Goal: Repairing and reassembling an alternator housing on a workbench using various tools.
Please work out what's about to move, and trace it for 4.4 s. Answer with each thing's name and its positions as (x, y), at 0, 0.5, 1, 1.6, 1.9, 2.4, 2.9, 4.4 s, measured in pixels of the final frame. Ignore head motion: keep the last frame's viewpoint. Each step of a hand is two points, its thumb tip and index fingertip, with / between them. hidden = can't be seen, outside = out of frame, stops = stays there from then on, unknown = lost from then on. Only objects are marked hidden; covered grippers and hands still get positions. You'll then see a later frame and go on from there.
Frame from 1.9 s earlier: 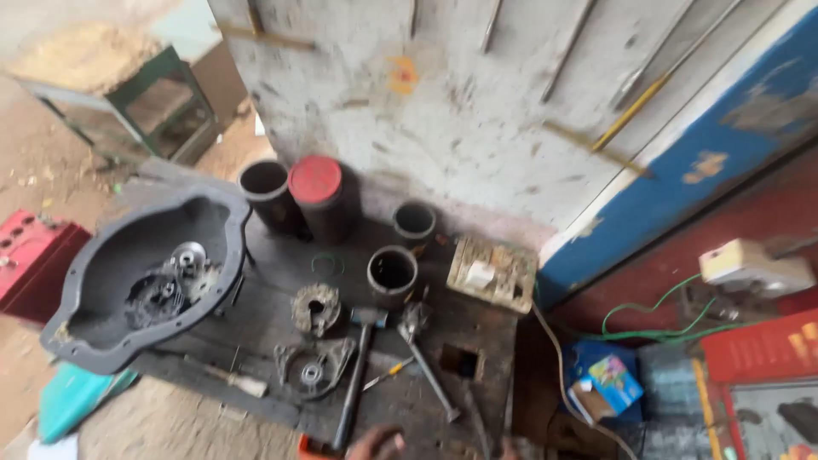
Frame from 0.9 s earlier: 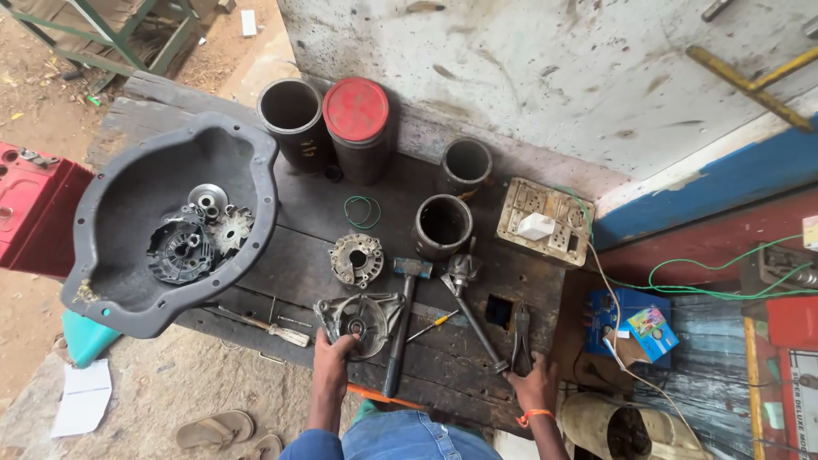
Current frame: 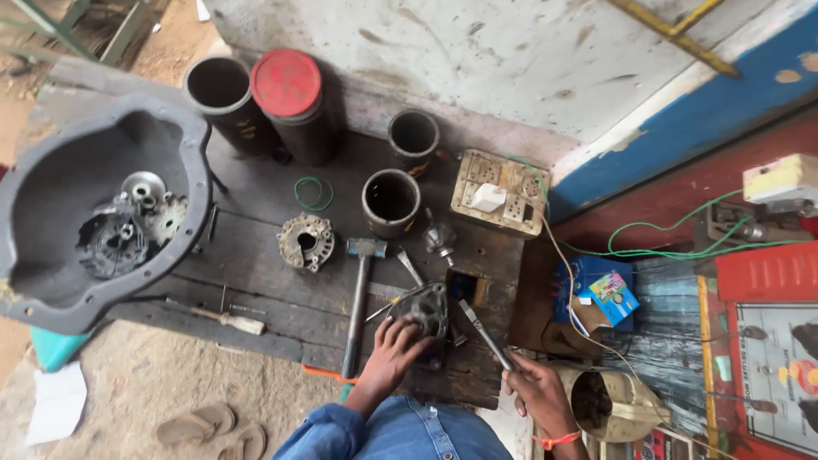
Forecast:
aluminium alternator end housing: (422, 316) (422, 319) (421, 318) (423, 322) (415, 319) (426, 320) (428, 322) (353, 302)
dark steel pliers: (486, 337) (448, 334) (441, 318) (436, 323) (433, 325) (427, 331) hidden (443, 339)
left hand: (407, 354)/(429, 335) (421, 362)/(402, 297) (438, 352)/(428, 314) (436, 320)/(431, 304) (440, 312)/(439, 302) (398, 315)/(386, 308) (408, 323)/(399, 322) (351, 337)/(352, 324)
right hand: (506, 375)/(500, 355) (461, 346)/(470, 350) (436, 335)/(451, 309) (441, 334)/(433, 301) (466, 332)/(456, 284) (460, 304)/(455, 314) (427, 314)/(428, 320) (492, 322)/(489, 325)

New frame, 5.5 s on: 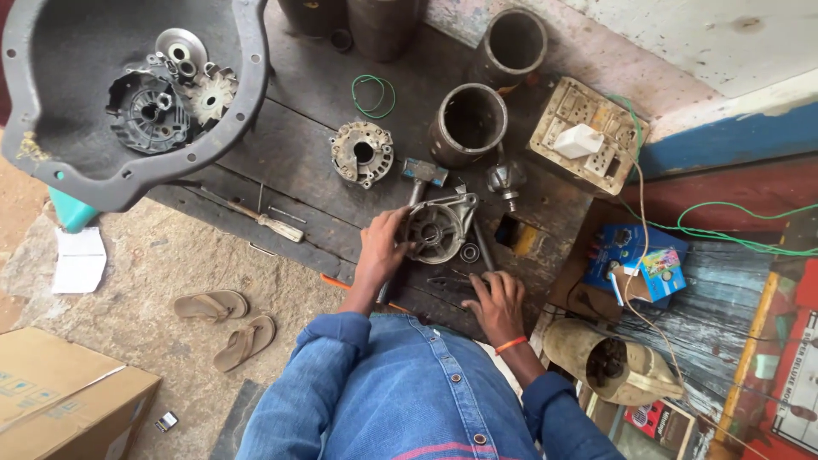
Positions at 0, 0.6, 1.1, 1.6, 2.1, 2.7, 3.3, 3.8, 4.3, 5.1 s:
aluminium alternator end housing: (435, 229) (441, 221) (426, 221) (426, 221) (430, 232) (447, 254) (449, 251) (451, 245) (455, 241) (449, 237)
dark steel pliers: (454, 285) (514, 272) (534, 225) (543, 229) stops
small yellow-handled screwdriver: hidden hidden hidden hidden hidden (530, 241) (495, 254) (502, 251) (514, 241) (497, 246)
left hand: (413, 250)/(407, 206) (450, 264)/(457, 240) (457, 275)/(465, 256) (459, 271)/(459, 244) (407, 230)/(392, 219) (421, 257)/(411, 255) (426, 252)/(413, 257) (436, 255)/(414, 261) (449, 235)/(457, 226) (458, 243)/(464, 241)
right hand: (466, 304)/(474, 276) (524, 288)/(532, 280) (542, 237)/(551, 233) (493, 236)/(491, 220) (470, 236)/(468, 233) (546, 278)/(541, 267) (492, 275)/(491, 267) (501, 266)/(496, 263) (503, 257)/(501, 252) (526, 260)/(527, 254)

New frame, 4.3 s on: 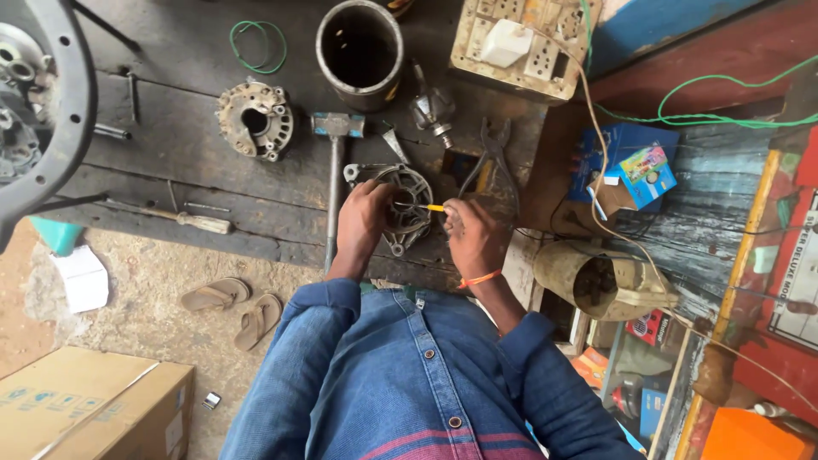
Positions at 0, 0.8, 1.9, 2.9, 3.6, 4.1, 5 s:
aluminium alternator end housing: (396, 204) (393, 199) (389, 194) (389, 181) (401, 160) (415, 147) (413, 150)
dark steel pliers: (493, 164) (493, 164) hidden (503, 234) (489, 236) (481, 248) (469, 252)
small yellow-handled screwdriver: (431, 207) (429, 208) (426, 206) (409, 159) (422, 129) (423, 113) (429, 132)
left hand: (387, 199)/(395, 187) (405, 203)/(410, 200) (392, 205)/(400, 199) (401, 166)/(399, 155) (413, 150)/(414, 139) (433, 132)/(425, 119) (426, 135)/(425, 124)
right hand: (450, 211)/(446, 205) (479, 205)/(481, 197) (476, 264)/(505, 245) (472, 273)/(502, 245) (451, 273)/(481, 252) (444, 276)/(474, 256) (434, 278)/(464, 261)

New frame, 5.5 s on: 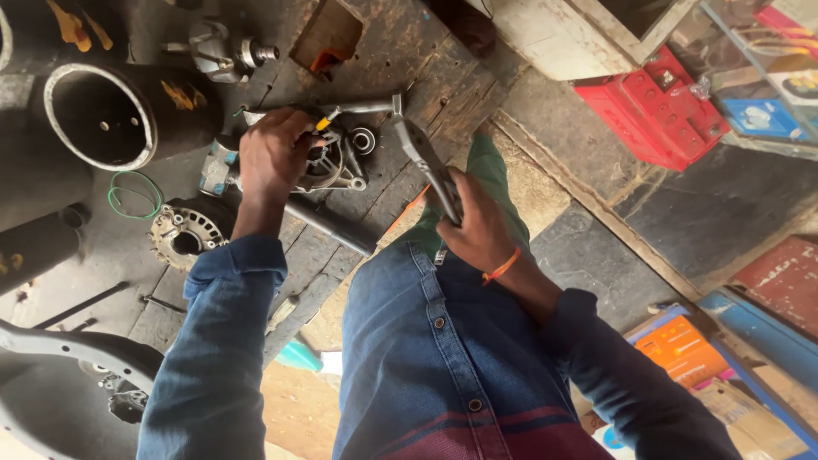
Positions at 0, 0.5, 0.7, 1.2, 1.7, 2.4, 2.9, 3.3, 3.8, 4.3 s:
aluminium alternator end housing: (322, 156) (320, 151) (322, 149) (314, 139) (299, 127) (302, 141) (307, 151) (294, 163) (297, 157) (298, 147)
dark steel pliers: (426, 166) (420, 171) (422, 172) (427, 169) (432, 165) (432, 142) (388, 159) (480, 110) (472, 118) (464, 126)
small yellow-handled screwdriver: (322, 124) (322, 123) (329, 128) (330, 134) (298, 72) (312, 97) (321, 109) (297, 126) (295, 131) (286, 108)
left hand: (311, 133)/(309, 124) (316, 131)/(309, 126) (313, 132)/(311, 127) (306, 129)/(308, 122) (305, 109)/(283, 84) (303, 114)/(291, 101) (299, 128)/(294, 112) (292, 132)/(285, 122) (291, 130)/(287, 124) (285, 116)/(282, 112)
right hand: (444, 215)/(447, 167) (440, 218)/(441, 173) (439, 219)/(441, 172) (442, 216)/(447, 168) (440, 214)/(447, 168) (441, 199)/(450, 150) (399, 180)/(420, 137) (462, 166)/(480, 126) (456, 174)/(467, 140) (450, 179)/(464, 145)

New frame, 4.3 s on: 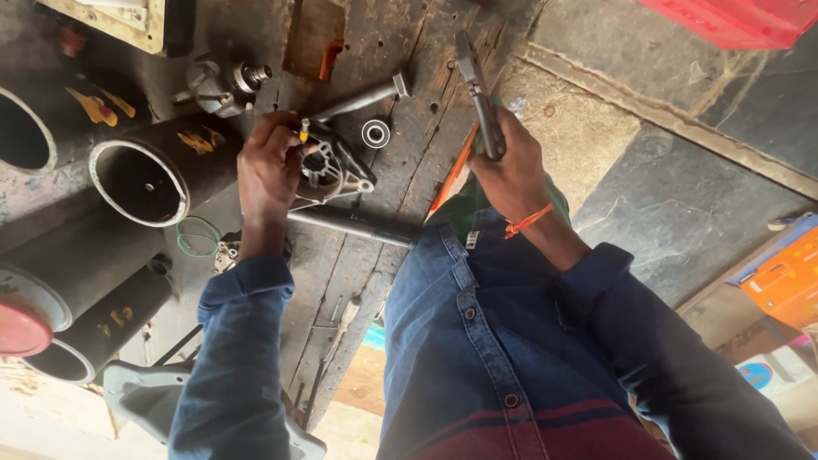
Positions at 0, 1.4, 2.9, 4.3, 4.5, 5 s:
aluminium alternator end housing: (323, 166) (323, 141) (355, 148) (334, 145) (320, 154) (316, 152)
dark steel pliers: (477, 92) (309, 62) (391, 91) (493, 54) (466, 61) (445, 58)
small yellow-handled screwdriver: (303, 134) (275, 116) (349, 131) (322, 114) (302, 125) (296, 121)
left hand: (305, 142)/(299, 140) (299, 120)/(275, 120) (343, 132)/(342, 126) (312, 161)/(307, 161) (303, 134)/(294, 136) (306, 132)/(286, 130)
right hand: (476, 154)/(484, 112) (351, 107)/(347, 63) (412, 134)/(424, 89) (457, 139)/(495, 78) (458, 127)/(485, 58) (443, 126)/(458, 59)

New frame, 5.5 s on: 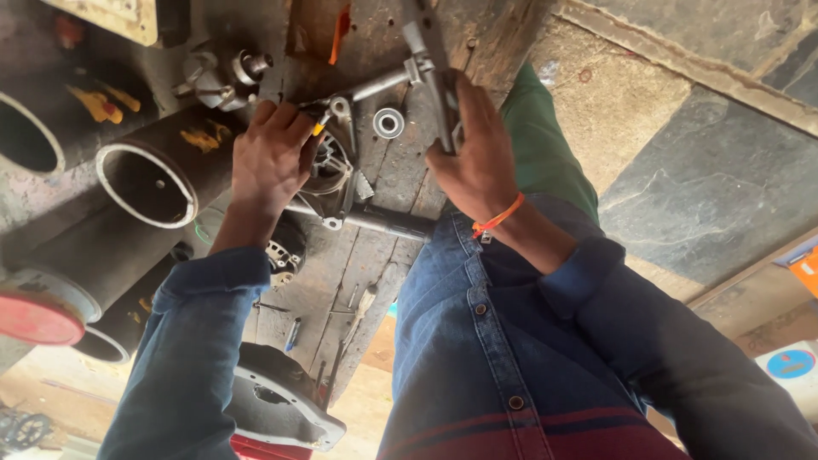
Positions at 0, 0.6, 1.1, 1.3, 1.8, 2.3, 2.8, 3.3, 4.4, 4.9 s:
aluminium alternator end housing: (322, 160) (320, 161) (325, 153) (328, 150) (334, 134) (328, 152) (322, 155) (325, 159) (325, 161) (326, 166)
dark steel pliers: (428, 66) (424, 64) (404, 82) (415, 82) (360, 129) (393, 118) (383, 117) (385, 120) (380, 100) hidden
small yellow-handled screwdriver: (317, 128) (312, 135) (316, 123) (320, 123) (292, 123) (293, 114) (308, 119) (312, 128) (315, 133) (317, 133)
left hand: (318, 136)/(307, 127) (314, 137)/(305, 128) (316, 125)/(314, 117) (316, 128)/(312, 121) (313, 134)/(298, 136) (310, 129)/(290, 124) (310, 132)/(304, 125) (305, 132)/(302, 129) (318, 140)/(309, 135) (322, 148)/(312, 140)
right hand: (436, 140)/(447, 70) (441, 130)/(448, 53) (433, 153)/(436, 77) (439, 156)/(440, 90) (383, 186)/(392, 137) (401, 169)/(418, 123) (403, 168)/(417, 122) (403, 166)/(415, 121) (393, 157)/(396, 83) (381, 164)/(384, 86)

